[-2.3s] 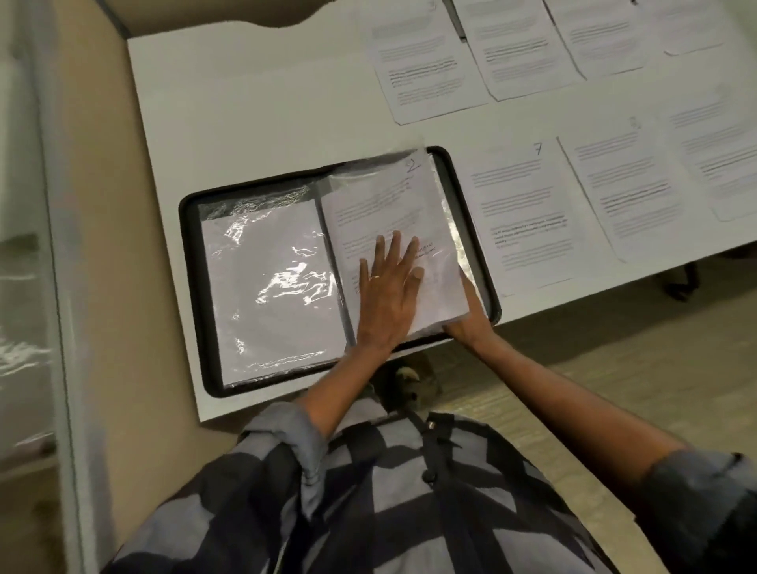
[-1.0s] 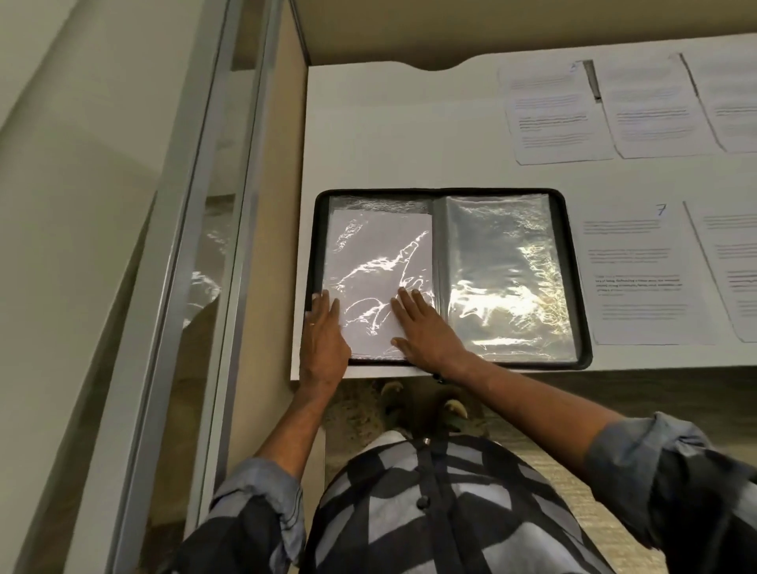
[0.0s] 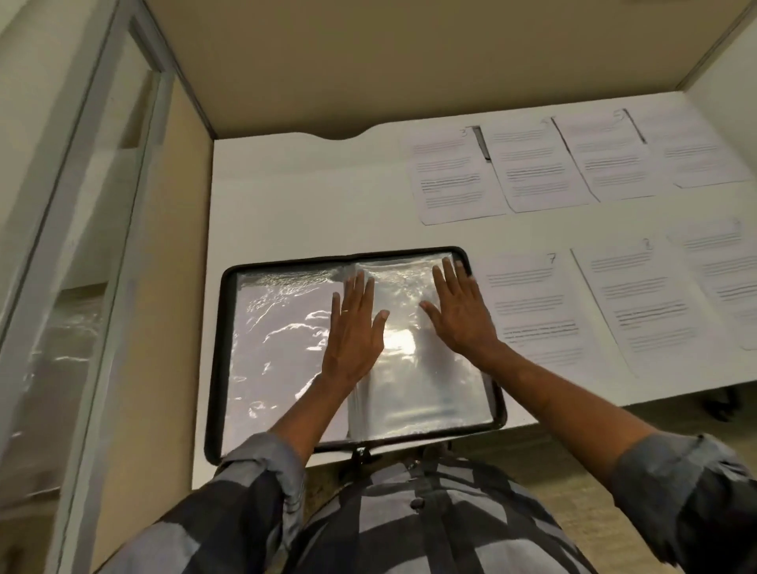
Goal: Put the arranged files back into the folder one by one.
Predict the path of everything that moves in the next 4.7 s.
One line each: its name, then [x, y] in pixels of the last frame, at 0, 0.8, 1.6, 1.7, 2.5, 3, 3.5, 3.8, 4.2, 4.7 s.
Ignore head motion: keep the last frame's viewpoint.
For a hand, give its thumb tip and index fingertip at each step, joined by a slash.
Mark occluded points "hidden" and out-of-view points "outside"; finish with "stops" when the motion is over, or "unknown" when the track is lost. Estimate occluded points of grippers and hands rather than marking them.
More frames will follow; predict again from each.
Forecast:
printed sheet numbered 3: [453, 174] [453, 174] [453, 174] [453, 174] [447, 156] [451, 159] [424, 174] [429, 173] [433, 154] [400, 153]
left hand: [385, 309]/[371, 277] [455, 228]/[442, 202] [450, 214]/[429, 206] [452, 203]/[428, 198] [442, 191]/[435, 187] [433, 204]/[426, 194] [394, 231]/[385, 221] [376, 265]/[375, 255] [388, 304]/[385, 293] [401, 295]/[393, 272]
right hand: [427, 299]/[444, 265] [490, 226]/[499, 201] [472, 227]/[477, 208] [472, 226]/[476, 207] [482, 203]/[488, 190] [479, 165]/[476, 160] [473, 183]/[468, 180] [470, 188]/[467, 183] [460, 185]/[460, 177] [429, 186]/[429, 180]

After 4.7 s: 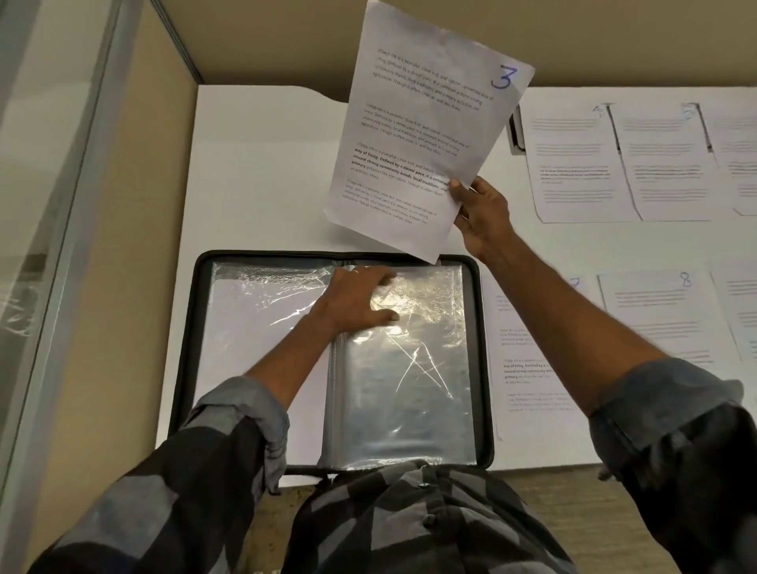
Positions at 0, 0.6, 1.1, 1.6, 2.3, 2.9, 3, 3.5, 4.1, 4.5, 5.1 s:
printed sheet numbered 3: [420, 136] [413, 140] [403, 182] [403, 194] [383, 195] [387, 202] [394, 199] [395, 214] [396, 215] [401, 245] [400, 314]
left hand: [398, 313]/[392, 281] [416, 289]/[406, 282] [410, 285]/[395, 270] [374, 282]/[366, 272] [366, 269]/[351, 263] [351, 244]/[342, 235] [346, 235]/[329, 216] [354, 253]/[352, 232] [351, 250]/[340, 226] [367, 316]/[362, 285] [386, 361]/[384, 325]
right hand: [449, 188]/[450, 178] [441, 187]/[442, 178] [444, 206]/[444, 199] [442, 214]/[440, 206] [425, 209]/[424, 201] [430, 218]/[428, 211] [434, 215]/[432, 209] [442, 218]/[442, 210] [394, 153]/[385, 148] [390, 189]/[390, 191] [389, 250]/[383, 256]

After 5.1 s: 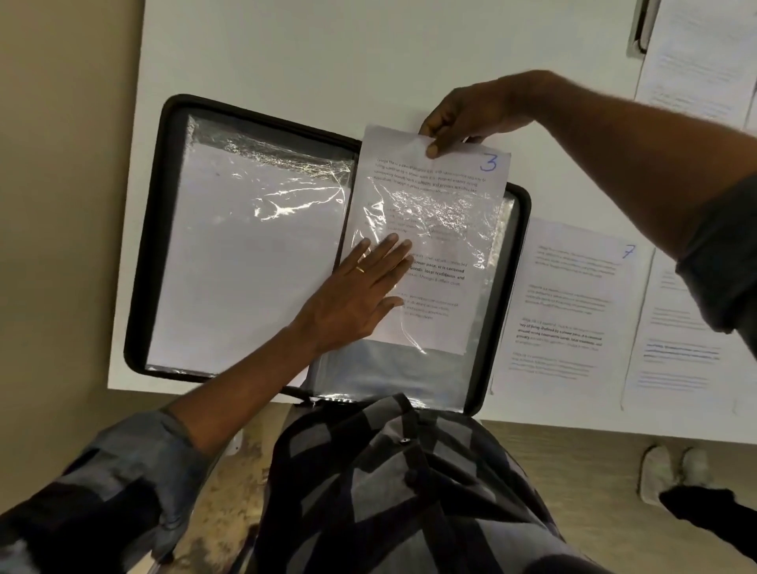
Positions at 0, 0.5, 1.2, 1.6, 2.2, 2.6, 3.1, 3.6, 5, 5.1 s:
printed sheet numbered 3: [422, 240] [414, 294] [409, 300] [409, 300] [327, 272] [264, 262] [268, 252] [243, 236] stops
clear plastic sleeve: [413, 290] [413, 290] [413, 290] [413, 290] [327, 265] [264, 255] [269, 246] [244, 228] stops
left hand: [399, 297]/[406, 254] [412, 354]/[412, 292] [418, 364]/[430, 323] [416, 359]/[436, 330] [320, 430]/[278, 353] [166, 383]/[146, 337] [189, 356]/[168, 318] [289, 372]/[276, 323] [714, 317]/[712, 262] [721, 289]/[722, 237]
right hand: [435, 158]/[424, 162] [426, 213]/[418, 212] [469, 214]/[456, 201] [507, 332]/[507, 308] [288, 409]/[293, 350] [242, 396]/[233, 348] [263, 373]/[247, 335] [330, 366]/[345, 320] [752, 332]/outside outside

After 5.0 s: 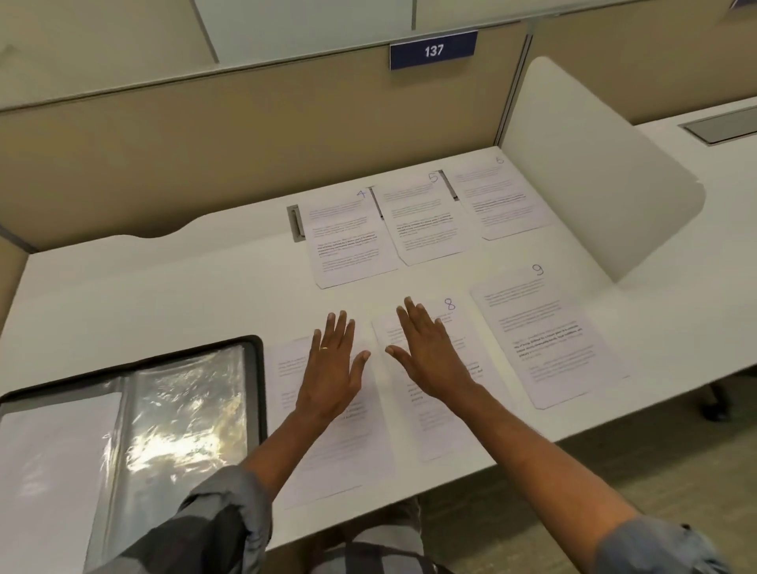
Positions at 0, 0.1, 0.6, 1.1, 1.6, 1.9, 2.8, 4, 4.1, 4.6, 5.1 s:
printed sheet numbered 4: [348, 236] [348, 236] [348, 236] [348, 236] [348, 235] [352, 229] [348, 216] [309, 340] [290, 378] [225, 422] [198, 370]
left hand: [365, 347]/[349, 316] [368, 328]/[352, 299] [364, 281]/[344, 262] [352, 278]/[338, 274] [337, 251]/[319, 254] [333, 234]/[332, 241] [335, 241]/[327, 233] [273, 416]/[267, 397] [254, 457]/[246, 434] [168, 491]/[158, 464] [116, 431]/[118, 412]
right hand: [390, 343]/[402, 305] [391, 323]/[403, 289] [383, 281]/[391, 253] [368, 284]/[373, 262] [368, 284]/[372, 264] [369, 286]/[372, 264] [377, 240]/[389, 231] [366, 365]/[361, 353] [350, 399]/[345, 386] [246, 428]/[249, 414] [212, 383]/[217, 374]

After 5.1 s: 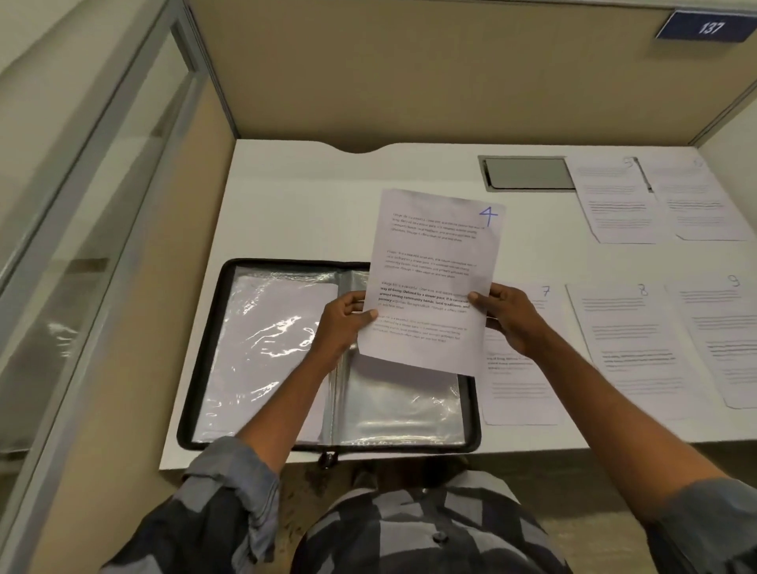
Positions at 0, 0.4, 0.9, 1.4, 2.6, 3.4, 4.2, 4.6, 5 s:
printed sheet numbered 4: [431, 282] [459, 235] [469, 198] [419, 170] [393, 216] [392, 228] [392, 236] [394, 279] [393, 313]
clear plastic sleeve: [402, 396] [402, 396] [402, 396] [392, 371] [396, 361] [394, 348] stops
left hand: [375, 313]/[371, 297] [360, 293]/[367, 284] [374, 300]/[375, 275] [384, 293]/[379, 275] [358, 268]/[348, 265] [355, 243]/[347, 232] [351, 255]/[345, 236] [371, 320]/[372, 297] [382, 347]/[380, 319]
right hand: [471, 295]/[465, 288] [489, 255]/[486, 249] [494, 224]/[490, 216] [441, 207]/[438, 200] [425, 229]/[418, 223] [425, 238]/[419, 235] [389, 202]/[389, 199] [388, 238]/[382, 242] [387, 267]/[379, 273]

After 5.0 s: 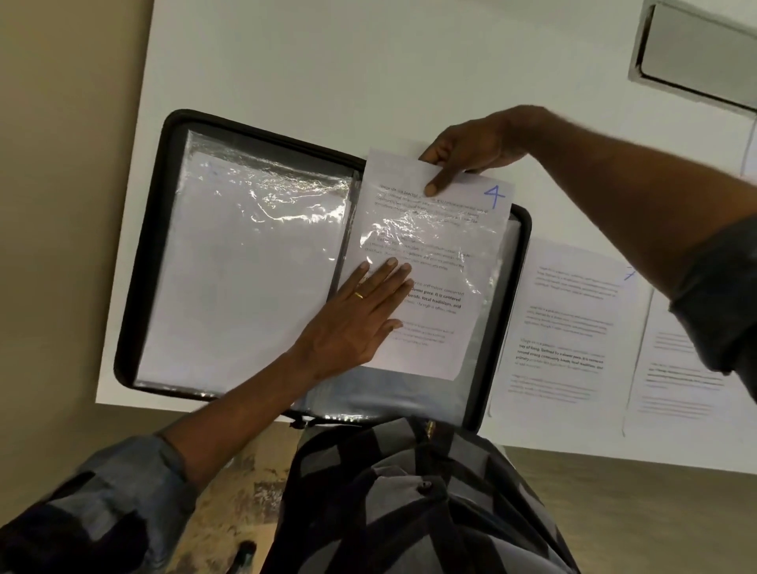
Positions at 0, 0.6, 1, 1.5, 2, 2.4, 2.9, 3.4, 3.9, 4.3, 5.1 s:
printed sheet numbered 4: [422, 263] [406, 321] [406, 324] [406, 324] [402, 329] [365, 341] [262, 289] [261, 273] [264, 249] stops
clear plastic sleeve: [408, 308] [408, 308] [408, 308] [408, 308] [406, 317] [366, 324] [264, 277] [262, 266] [266, 243] stops
left hand: [397, 317]/[403, 275] [404, 363]/[398, 307] [411, 387]/[405, 326] [410, 380]/[412, 333] [407, 379]/[418, 352] [369, 436]/[365, 368] [156, 381]/[135, 300] [194, 359]/[177, 313] [298, 388]/[290, 335] [508, 451]/[529, 406] outside
right hand: [433, 195]/[419, 196] [415, 254]/[408, 249] [448, 205]/[429, 191] [473, 349]/[472, 314] [461, 412]/[482, 376] [344, 450]/[364, 388] [262, 398]/[268, 345] [278, 382]/[270, 340] [376, 408]/[407, 363] [560, 505]/[604, 454] outside

